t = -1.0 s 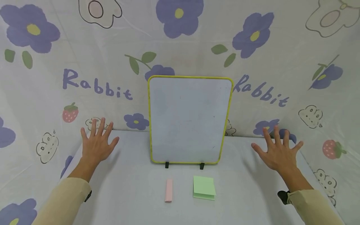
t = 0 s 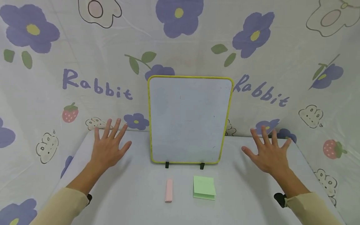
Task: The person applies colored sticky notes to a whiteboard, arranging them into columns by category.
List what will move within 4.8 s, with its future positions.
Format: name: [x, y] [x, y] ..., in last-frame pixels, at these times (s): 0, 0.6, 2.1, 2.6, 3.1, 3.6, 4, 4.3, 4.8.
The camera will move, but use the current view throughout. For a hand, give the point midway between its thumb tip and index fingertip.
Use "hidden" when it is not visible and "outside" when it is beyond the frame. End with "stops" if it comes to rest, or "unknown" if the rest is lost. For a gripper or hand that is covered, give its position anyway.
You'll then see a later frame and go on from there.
left hand: [137, 132] [154, 142] [188, 183] [192, 189] [193, 191] [193, 191] [194, 190] [195, 191] [197, 187]
right hand: [244, 136] [231, 142] [208, 175] [207, 179] stops

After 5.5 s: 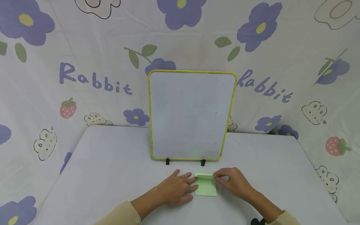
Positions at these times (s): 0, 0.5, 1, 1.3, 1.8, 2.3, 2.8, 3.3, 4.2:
green square sticky note: [205, 176] [206, 174] [206, 165] [204, 155] [206, 138] [209, 120] [210, 106] stops
right hand: [214, 172] [213, 169] [214, 161] [215, 154] [217, 142] [219, 126] [218, 114] stops

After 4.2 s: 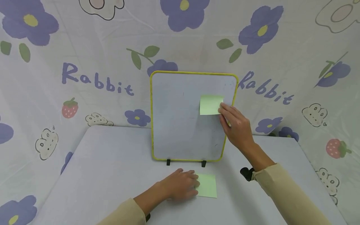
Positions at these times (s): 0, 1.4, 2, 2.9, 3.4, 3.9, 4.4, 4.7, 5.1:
left hand: [200, 180] [201, 108] [200, 109] [199, 109] [199, 110] [199, 109] [199, 110] [198, 111] [197, 116]
right hand: [219, 113] [216, 113] [207, 111] [215, 110] [207, 110] [205, 110] [207, 112] [212, 113] [214, 118]

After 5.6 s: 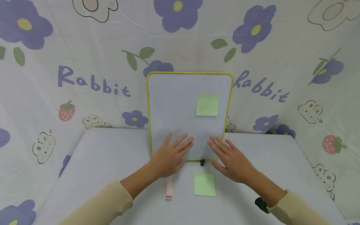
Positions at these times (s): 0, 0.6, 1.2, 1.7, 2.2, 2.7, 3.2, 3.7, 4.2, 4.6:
green square sticky note: [205, 185] [205, 185] [205, 185] [205, 185] [204, 184] [204, 180] [205, 177] [206, 163] [200, 147] [203, 132]
left hand: [192, 148] [195, 177] [196, 180] stops
right hand: [211, 149] [208, 177] [208, 182] [209, 181] [211, 181] [213, 179] [215, 172] [217, 161] [212, 147] [214, 136]

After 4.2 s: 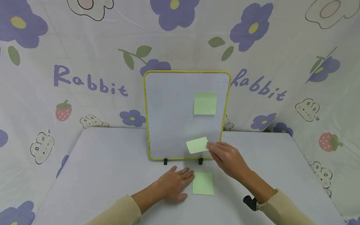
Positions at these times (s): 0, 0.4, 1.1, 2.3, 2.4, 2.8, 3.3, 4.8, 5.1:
green square sticky note: [197, 146] [201, 131] stops
right hand: [210, 146] [211, 135] [211, 135] [212, 136] [212, 136] [212, 136] [212, 137] [204, 134] [207, 134]

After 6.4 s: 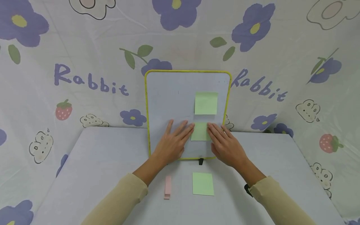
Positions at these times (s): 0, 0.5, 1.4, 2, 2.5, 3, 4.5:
left hand: [191, 134] [189, 140] [167, 168] [165, 178] [164, 180] [164, 182] [166, 185]
right hand: [211, 134] [208, 136] [183, 165] [176, 179] [174, 181] [172, 182] [172, 175]

